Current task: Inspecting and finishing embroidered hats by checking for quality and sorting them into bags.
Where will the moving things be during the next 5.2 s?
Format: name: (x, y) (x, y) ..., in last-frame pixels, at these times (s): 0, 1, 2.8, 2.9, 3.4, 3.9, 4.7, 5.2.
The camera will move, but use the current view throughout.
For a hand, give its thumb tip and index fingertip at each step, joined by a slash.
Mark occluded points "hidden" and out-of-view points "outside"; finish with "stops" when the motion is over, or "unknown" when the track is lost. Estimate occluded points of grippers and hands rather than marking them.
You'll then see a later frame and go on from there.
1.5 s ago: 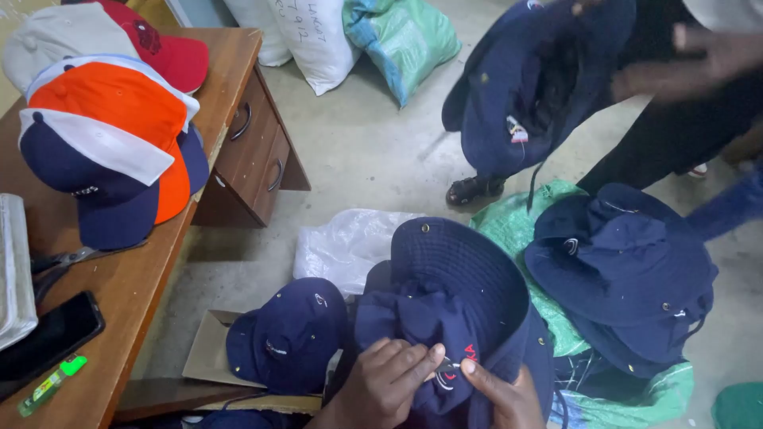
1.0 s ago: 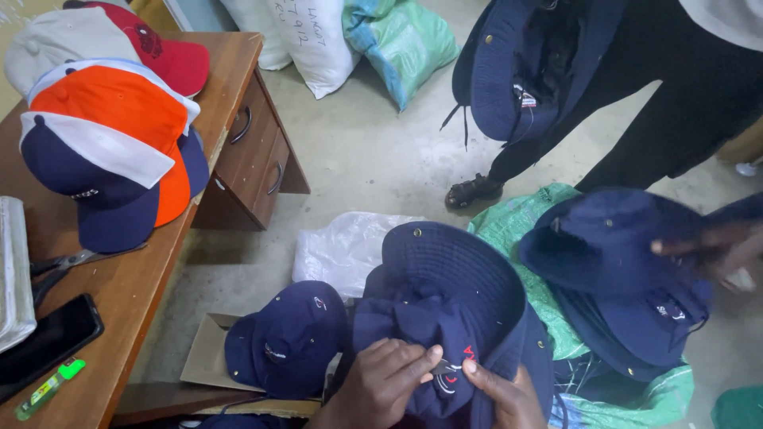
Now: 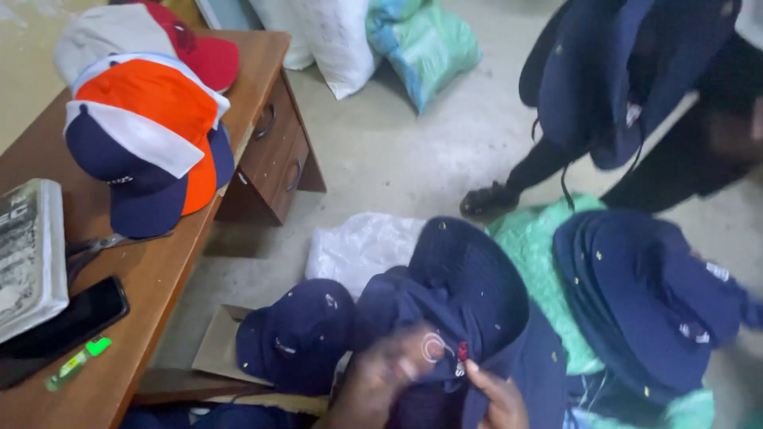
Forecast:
navy embroidered bucket hat: (444, 316) (420, 301) (491, 326) (488, 327) (475, 336) (469, 336) (468, 341) (477, 340)
small purple thread snips: hidden hidden hidden (414, 347) (419, 345) (437, 359) (422, 365) (412, 369)
left hand: (428, 362)/(436, 339) (389, 355)/(386, 359) (427, 327)/(420, 344) (429, 329)/(421, 347) (429, 346)/(420, 305) (430, 368)/(435, 349) (428, 374)/(437, 356) (416, 373)/(431, 355)
right hand: (471, 395)/(465, 370) (426, 356)/(395, 374) unknown

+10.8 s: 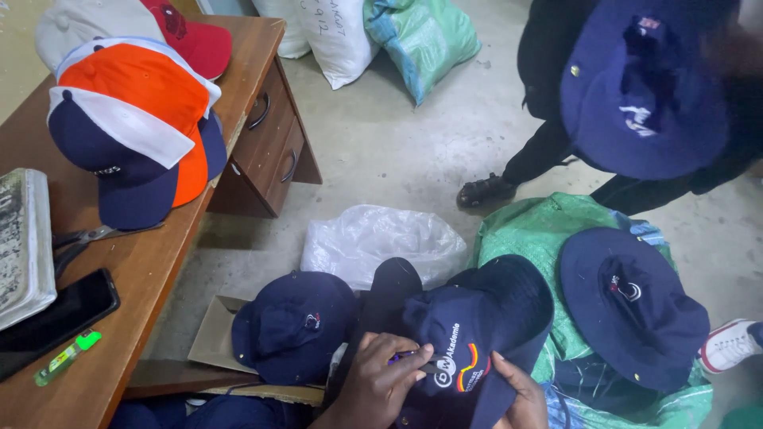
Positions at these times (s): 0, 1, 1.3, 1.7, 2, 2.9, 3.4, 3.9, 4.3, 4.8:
small purple thread snips: (417, 361) (418, 362) (423, 365) (422, 362) (426, 361) (431, 382) (433, 383) (428, 377) stops
left hand: (420, 369)/(431, 348) (423, 375)/(434, 353) (428, 372)/(436, 349) (421, 364)/(427, 346) (424, 365)/(431, 349) (432, 385)/(433, 361) (434, 385)/(436, 363) (431, 382)/(433, 357) stops
right hand: (492, 353)/(459, 348) (489, 355)/(460, 350) (479, 357)/(453, 350) (490, 351)/(457, 345) (487, 358)/(458, 356) (496, 356)/(454, 351) (493, 358)/(452, 354) (485, 383)/(489, 358) (495, 357)/(465, 351) (491, 354)/(451, 351)

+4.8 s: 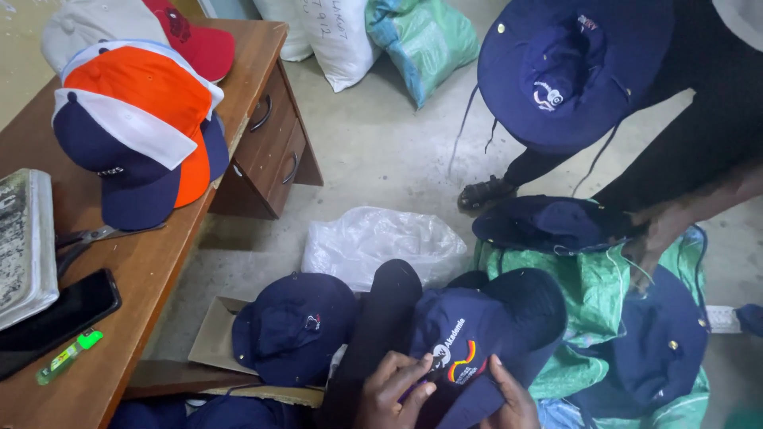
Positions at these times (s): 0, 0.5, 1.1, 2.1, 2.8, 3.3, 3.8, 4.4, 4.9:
navy embroidered bucket hat: (484, 341) (483, 342) (483, 343) (485, 343) (485, 339) (485, 339) (466, 339) stops
small purple thread snips: (427, 378) (429, 379) (428, 375) (434, 379) (432, 374) (432, 369) (442, 380) stops
left hand: (431, 382)/(431, 360) (430, 384)/(430, 360) (430, 374)/(433, 372) (432, 381)/(430, 367) (430, 377)/(431, 364) (428, 374)/(431, 359) (447, 386)/(443, 362) (444, 390)/(443, 367) (448, 392)/(445, 368)
right hand: (490, 358)/(450, 354) (491, 367)/(463, 359) (488, 377)/(475, 362) (491, 380)/(482, 363) (478, 402)/(490, 370) (474, 400)/(481, 365) (476, 363)/(445, 349) (494, 358)/(486, 349) (488, 361)/(480, 344)

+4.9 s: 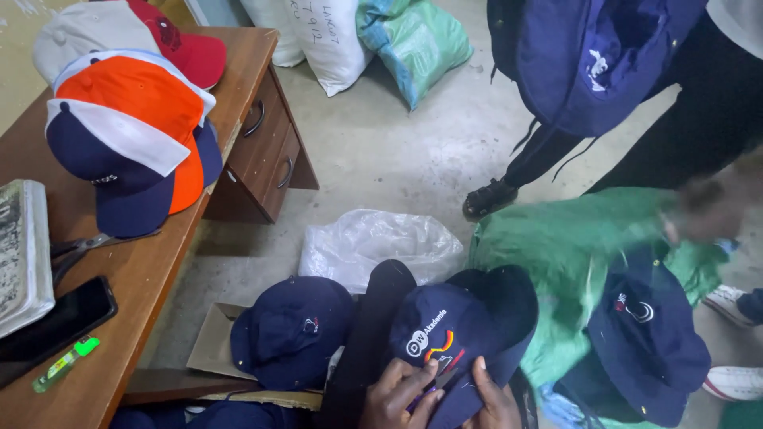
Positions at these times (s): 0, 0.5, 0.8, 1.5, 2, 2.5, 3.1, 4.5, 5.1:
small purple thread snips: (435, 381) (433, 380) (430, 378) (426, 377) (428, 376) (427, 374) (427, 370) (400, 376) (384, 377)
left hand: (439, 387)/(436, 364) (434, 385)/(433, 364) (433, 385)/(429, 361) (426, 380)/(422, 361) (426, 384)/(424, 364) (428, 385)/(427, 366) (424, 379)/(418, 361) (426, 388)/(419, 344) (398, 383)/(415, 368)
right hand: (479, 356)/(471, 341) (475, 360)/(464, 348) (469, 364)/(455, 347) (468, 369)/(468, 354) (472, 360)/(465, 345) (470, 363)/(462, 348) (467, 369)/(467, 355) (449, 374)/(455, 343) (460, 387)/(458, 369)

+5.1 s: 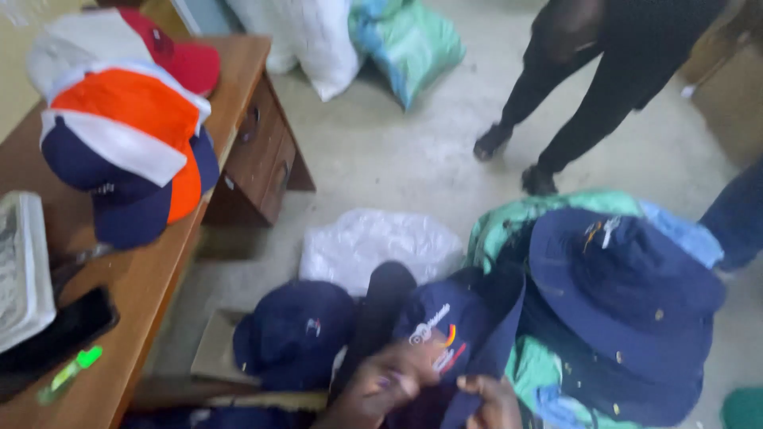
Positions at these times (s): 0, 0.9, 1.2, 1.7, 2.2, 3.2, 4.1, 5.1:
navy embroidered bucket hat: (459, 334) (458, 347) (459, 351) (463, 337) (445, 325) (414, 346) (320, 280) (408, 320)
small purple thread snips: (386, 381) (377, 403) (352, 378) (354, 356) (356, 336) hidden hidden hidden
left hand: (401, 386)/(417, 372) (372, 361)/(384, 341) (365, 342)/(365, 315) (371, 341)/(373, 309) (370, 321)/(375, 320) (337, 327)/(341, 306) (330, 374)/(335, 373) (390, 408)/(386, 422)
right hand: (462, 393)/(460, 376) (477, 399)/(454, 401) (479, 386)/(471, 388) (485, 376)/(459, 362) (489, 367)/(450, 351) (448, 372)/(445, 336) (460, 334)/(434, 333) (515, 321)/(487, 326)

